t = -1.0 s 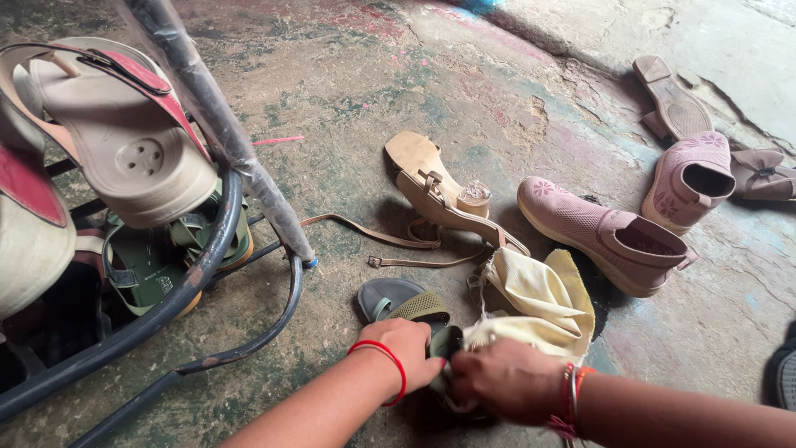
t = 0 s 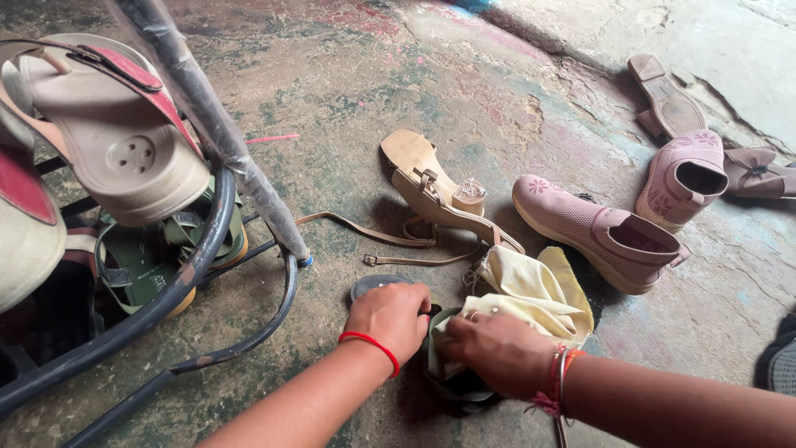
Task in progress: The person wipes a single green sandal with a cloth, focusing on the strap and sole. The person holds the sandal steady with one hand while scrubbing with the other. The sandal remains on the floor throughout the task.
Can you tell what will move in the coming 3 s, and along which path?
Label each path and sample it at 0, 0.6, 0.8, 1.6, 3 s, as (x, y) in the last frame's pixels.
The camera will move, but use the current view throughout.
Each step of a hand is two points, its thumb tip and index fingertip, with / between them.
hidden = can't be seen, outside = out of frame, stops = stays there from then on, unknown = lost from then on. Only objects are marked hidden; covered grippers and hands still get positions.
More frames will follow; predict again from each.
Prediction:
pale yellow cloth: (527, 299) (518, 291) (519, 288) (520, 295) (489, 319)
left hand: (426, 319)/(421, 312) (401, 339)/(391, 330) (398, 340)/(388, 330) (412, 301)/(413, 260) (484, 184)/(536, 123)
right hand: (476, 364)/(448, 358) (462, 348)/(447, 349) (483, 340)/(469, 340) (499, 318)/(456, 313) (494, 267)/(463, 233)

